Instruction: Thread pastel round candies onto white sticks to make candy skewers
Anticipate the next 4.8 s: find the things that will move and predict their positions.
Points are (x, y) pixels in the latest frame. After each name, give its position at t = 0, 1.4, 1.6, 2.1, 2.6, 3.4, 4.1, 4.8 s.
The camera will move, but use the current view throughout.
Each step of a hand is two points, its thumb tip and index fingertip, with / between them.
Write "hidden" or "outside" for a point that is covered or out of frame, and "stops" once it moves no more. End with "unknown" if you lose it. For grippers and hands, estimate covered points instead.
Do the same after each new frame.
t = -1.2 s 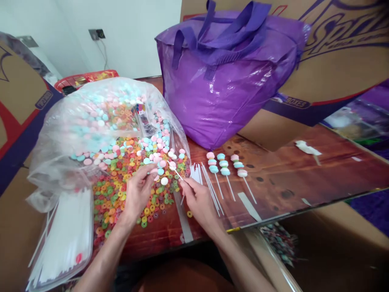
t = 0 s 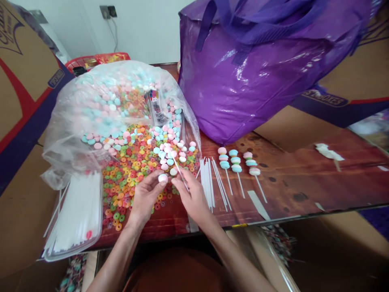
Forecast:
white skewer stick: (183, 178) (172, 202) (181, 198) (203, 194) (195, 196) (182, 196) (192, 191) (191, 191)
pink and blue round candy: (163, 178) (160, 186) (174, 190) (199, 186) (191, 190) (178, 192) (190, 186) (188, 186)
green candy ring: hidden hidden hidden hidden (181, 179) (169, 184) (187, 182) (185, 181)
left hand: (166, 180)/(163, 172) (160, 189)/(163, 182) (170, 193)/(175, 185) (184, 182)/(189, 179) (180, 180)/(182, 173) (169, 183)/(168, 179) (177, 176)/(180, 175) (173, 165)/(174, 166)
right hand: (174, 180)/(171, 172) (174, 201)/(163, 195) (179, 197)/(170, 199) (205, 195)/(198, 197) (198, 198)/(191, 201) (187, 200)/(179, 203) (192, 191)/(192, 204) (191, 191)/(190, 204)

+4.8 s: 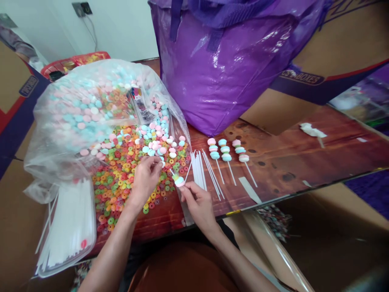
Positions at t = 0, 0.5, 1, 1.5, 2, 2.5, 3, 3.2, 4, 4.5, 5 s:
white skewer stick: (182, 186) (182, 185) (175, 185) (172, 186) (171, 185) (172, 183) (195, 180) (191, 183) (178, 188) (176, 188) (176, 191)
pink and blue round candy: (179, 182) (179, 181) (172, 181) (169, 182) (167, 180) (169, 179) (192, 176) (189, 179) (175, 184) (172, 184) (173, 188)
green candy ring: (176, 177) (175, 177) (168, 176) (165, 177) (164, 177) (177, 174) (190, 172) (186, 175) (171, 180) (169, 181) (169, 185)
blue and white round candy: (162, 163) (162, 163) (157, 165) (155, 167) (158, 170) (166, 175) (187, 168) (183, 170) (168, 177) (165, 177) (165, 181)
left hand: (162, 163)/(163, 164) (159, 163)/(165, 156) (158, 165)/(158, 159) (154, 167)/(155, 163) (156, 172)/(158, 166) (162, 176)/(167, 168) (174, 167)/(180, 166) (173, 167)/(175, 166) (161, 175)/(159, 174) (154, 171)/(155, 168) (155, 173)/(157, 170)
right hand: (182, 186)/(183, 199) (181, 186)/(180, 196) (178, 189)/(171, 187) (175, 189)/(168, 187) (172, 187)/(168, 192) (172, 182)/(169, 190) (196, 181)/(193, 189) (191, 184)/(189, 193) (180, 188)/(178, 197) (176, 189)/(175, 198) (177, 192)/(177, 201)

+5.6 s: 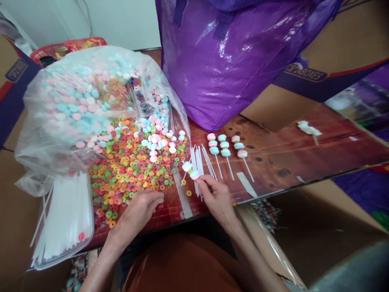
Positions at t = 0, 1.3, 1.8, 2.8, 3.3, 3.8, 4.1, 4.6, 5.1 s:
white skewer stick: (197, 178) (181, 183) (178, 185) (170, 189) (175, 181) (180, 180) stops
pink and blue round candy: (194, 174) (177, 180) (175, 181) (167, 186) (172, 178) (178, 176) stops
green candy ring: (191, 170) (174, 177) (171, 178) (163, 182) (170, 175) (175, 171) stops
blue and white round candy: (187, 166) (169, 174) (166, 175) (159, 178) (168, 173) (172, 168) stops
yellow-green candy ring: hidden (163, 171) (159, 166) (154, 173) (164, 169) (168, 164) stops
left hand: (161, 198)/(166, 200) (167, 172)/(165, 167) (161, 167)/(160, 162) (155, 174)/(153, 168) (162, 169)/(161, 166) (152, 159)/(154, 157) (153, 155)/(155, 152) (151, 162)/(156, 163) (153, 168)/(152, 166)
right hand: (198, 180)/(195, 185) (182, 184)/(180, 193) (179, 185)/(179, 195) (173, 191)/(170, 199) (176, 181)/(178, 194) (180, 179)/(183, 192) stops

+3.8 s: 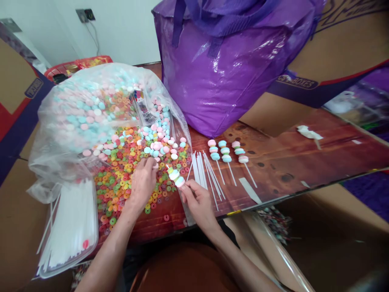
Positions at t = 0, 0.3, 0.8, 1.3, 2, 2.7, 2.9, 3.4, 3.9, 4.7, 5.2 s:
white skewer stick: (182, 186) (182, 186) (184, 185) (185, 186) (184, 187) (172, 195) (172, 194) (171, 194) (171, 193) (186, 188) (234, 163)
pink and blue round candy: (180, 182) (179, 182) (181, 181) (182, 182) (181, 183) (169, 192) (169, 191) (168, 190) (168, 189) (182, 184) (233, 156)
green candy ring: (177, 178) (177, 178) (179, 178) (180, 178) (179, 178) (166, 187) (166, 187) (165, 187) (166, 186) (179, 180) hidden
blue and white round candy: (174, 174) (174, 174) (176, 174) (176, 174) (177, 175) (162, 185) (161, 184) (160, 184) (161, 182) (176, 178) (232, 150)
yellow-green candy ring: (171, 170) (171, 171) (173, 170) (174, 170) (173, 171) (158, 180) (157, 179) (157, 180) (159, 179) (173, 175) hidden
pink round candy: hidden hidden (157, 172) (157, 172) (157, 174) (148, 174) (148, 171) (149, 173) (155, 175) (170, 173) (232, 144)
left hand: (155, 166)/(157, 163) (156, 161)/(158, 158) (154, 168)/(159, 170) (156, 174)/(156, 172) (158, 175)/(158, 174) (154, 176)/(149, 172) (153, 176)/(149, 168) (147, 173)/(149, 168) (154, 177)/(156, 171) (165, 180)/(167, 170) (158, 193)/(163, 190)
right hand: (182, 185)/(186, 198) (183, 185)/(185, 198) (185, 185)/(187, 198) (185, 186)/(187, 199) (185, 186)/(187, 199) (175, 195)/(175, 206) (175, 194)/(175, 205) (173, 194)/(173, 204) (172, 193)/(173, 204) (186, 186)/(187, 198) (226, 164)/(223, 164)

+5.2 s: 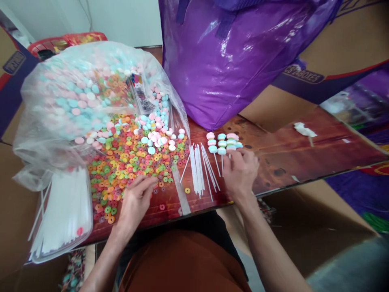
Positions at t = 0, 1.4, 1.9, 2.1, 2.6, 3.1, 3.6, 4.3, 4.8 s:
left hand: (154, 183)/(159, 180) (157, 181)/(163, 178) (159, 180)/(164, 179) (159, 178)/(164, 174) (149, 188)/(152, 187) (149, 194)/(154, 192) (151, 189)/(153, 187) (134, 194)/(135, 187) unknown
right hand: (223, 156)/(220, 156) (170, 185)/(165, 187) (161, 206)/(160, 207) (166, 204)/(161, 208) (165, 181)/(160, 182) (163, 180)/(162, 180) (165, 181)/(163, 181) (189, 158)/(185, 154) (191, 147)/(187, 145)

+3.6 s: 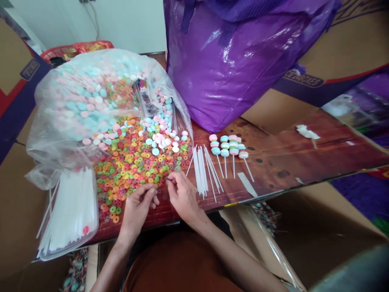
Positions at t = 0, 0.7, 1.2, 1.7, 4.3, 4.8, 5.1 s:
left hand: (156, 188)/(157, 187) (141, 192)/(141, 186) unknown
right hand: (170, 181)/(167, 182) (193, 159)/(188, 155) (195, 149)/(191, 146) (194, 148)/(190, 148) (190, 145)/(185, 144) (200, 166)/(201, 162) unknown

